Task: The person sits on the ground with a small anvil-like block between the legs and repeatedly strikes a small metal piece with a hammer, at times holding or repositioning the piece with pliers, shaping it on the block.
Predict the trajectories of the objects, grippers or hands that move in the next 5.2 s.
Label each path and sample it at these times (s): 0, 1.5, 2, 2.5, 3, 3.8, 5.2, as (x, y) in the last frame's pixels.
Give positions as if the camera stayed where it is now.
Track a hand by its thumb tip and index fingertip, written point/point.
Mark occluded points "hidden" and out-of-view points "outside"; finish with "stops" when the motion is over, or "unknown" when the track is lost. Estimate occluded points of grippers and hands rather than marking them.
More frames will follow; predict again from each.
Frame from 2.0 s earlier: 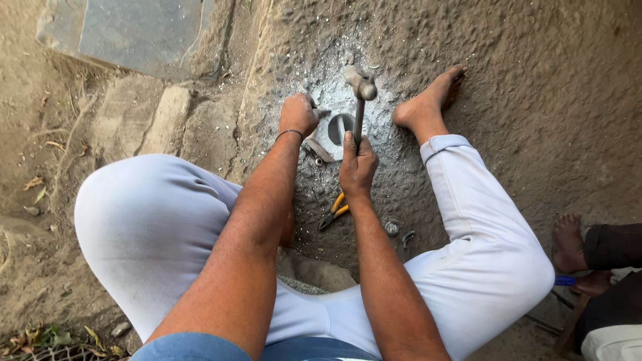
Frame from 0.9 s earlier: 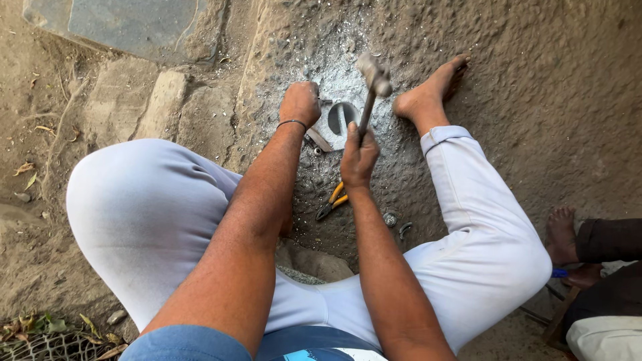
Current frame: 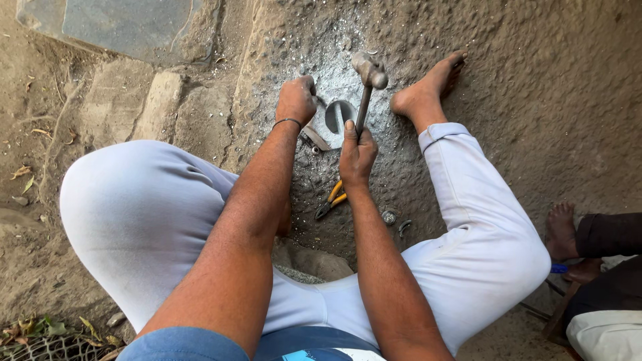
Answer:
ball-peen hammer: (365, 98) (342, 118) (347, 110) (360, 102) (321, 136) (318, 152) (318, 152)
small bent metal piece: (320, 100) (317, 99) (321, 99) (322, 99) (320, 96) (350, 110) hidden
left hand: (313, 92)/(316, 90) (315, 93)/(315, 87) (320, 96)/(317, 93) (321, 96)/(317, 94) (316, 93)/(314, 91) (350, 103)/(350, 104) (335, 35)/(343, 27)
right hand: (349, 120)/(343, 138) (334, 131)/(332, 148) (337, 124)/(334, 145) (346, 119)/(342, 140) (311, 155)/(317, 166) (350, 122)/(348, 127) (341, 131)/(345, 130)

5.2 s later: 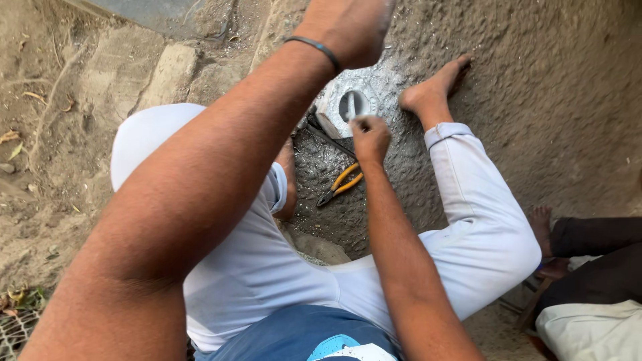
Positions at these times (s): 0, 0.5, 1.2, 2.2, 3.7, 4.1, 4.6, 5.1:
left hand: (364, 23)/(372, 17) (366, 16)/(372, 16) (361, 8)/(366, 11) (342, 11)/(349, 25) (336, 19)/(345, 37) (340, 33)/(358, 43) (353, 66)/(353, 65) (369, 73)/(368, 73)
right hand: (351, 121)/(355, 119) (347, 120)/(353, 118) (343, 130)/(350, 125) (343, 129)/(349, 124) (362, 94)/(373, 94) (371, 92)/(384, 94) (371, 91)/(382, 95) (376, 82)/(390, 87)

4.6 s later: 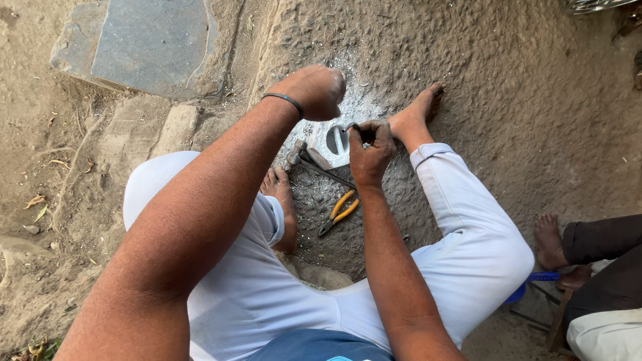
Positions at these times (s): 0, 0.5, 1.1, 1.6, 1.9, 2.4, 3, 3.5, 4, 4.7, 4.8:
ball-peen hammer: (321, 169) (321, 169) (321, 169) (312, 170) (310, 170) (405, 159) (377, 148) (385, 138) (359, 127) (390, 141) (343, 146)
small bent metal piece: hidden (357, 118) (353, 84) (331, 83) (329, 69) (304, 62) (323, 124) (316, 134) stops
left hand: (331, 108)/(332, 107) (346, 112)/(345, 112) (332, 81)/(337, 78) (312, 75)/(321, 71) (311, 61)/(316, 61) (294, 60)/(292, 63) (313, 125)/(315, 121) (309, 135)/(308, 134) stops
right hand: (351, 127)/(361, 129) (352, 119)/(365, 122) (323, 187)/(337, 170) (319, 182)/(330, 174) (320, 173)/(330, 171) (392, 165)/(397, 177) (364, 162)/(364, 176) (373, 161)/(364, 174) (353, 150)/(347, 162) (367, 157)/(363, 170) (341, 158)/(336, 171)

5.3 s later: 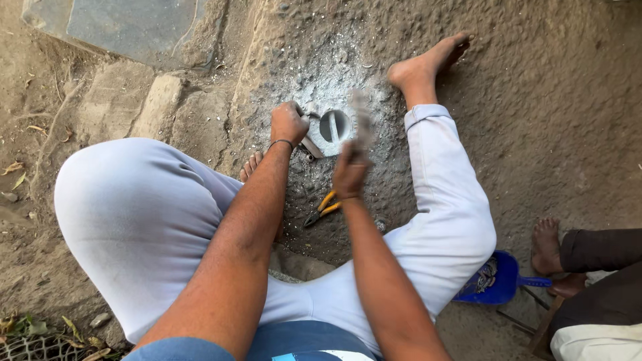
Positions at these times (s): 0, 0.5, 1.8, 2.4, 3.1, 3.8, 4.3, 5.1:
ball-peen hammer: (360, 128) (366, 121) (349, 123) (332, 129) (365, 114) (379, 104) (362, 108) (328, 136)
left hand: (305, 114)/(302, 115) (306, 114)/(304, 114) (315, 121)/(309, 118) (309, 111)/(311, 107) (317, 110)/(312, 106) (307, 106)/(310, 108) (314, 105)/(309, 105) (313, 109)/(309, 108)
right hand: (347, 137)/(341, 156) (348, 137)/(342, 151) (339, 140)/(338, 159) (328, 145)/(332, 162) (352, 133)/(346, 146) (359, 130)/(353, 141) (348, 131)/(343, 144) (322, 153)/(323, 162)

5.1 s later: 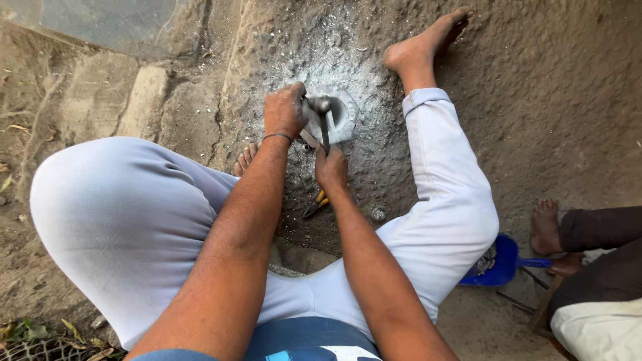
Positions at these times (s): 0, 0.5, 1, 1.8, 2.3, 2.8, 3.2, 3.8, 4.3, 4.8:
ball-peen hammer: (323, 124) (324, 123) (336, 110) (330, 118) (340, 105) (348, 100) (339, 105) (352, 102) (351, 104) (330, 118)
right hand: (317, 143)/(319, 151) (317, 141)/(320, 152) (329, 125)/(327, 140) (320, 134)/(323, 148) (330, 123)/(330, 141) (335, 119)/(332, 136) (328, 121)/(328, 141) (335, 118)/(333, 137) (336, 118)/(333, 139) (319, 131)/(324, 151)

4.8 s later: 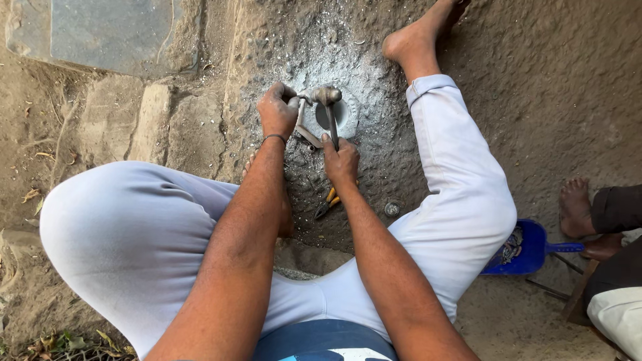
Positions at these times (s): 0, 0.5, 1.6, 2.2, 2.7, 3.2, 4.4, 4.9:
ball-peen hammer: (330, 117) (307, 148) (310, 164) stops
small bent metal piece: (304, 98) (328, 101) (344, 113) hidden hidden hidden hidden hidden
left hand: (296, 92)/(294, 92) (327, 104)/(329, 101) (345, 130)/(341, 110) (324, 49)/(318, 34) (332, 34)/(332, 30) (330, 35)/(333, 35) (330, 40)/(342, 36) (324, 44)/(328, 45)
right hand: (321, 131)/(329, 151) (301, 154)/(315, 164) (346, 101)/(349, 102) (332, 114)/(335, 113) (327, 118)/(333, 117) (345, 106)/(349, 103) (338, 113)/(342, 113) (338, 112)/(343, 112)

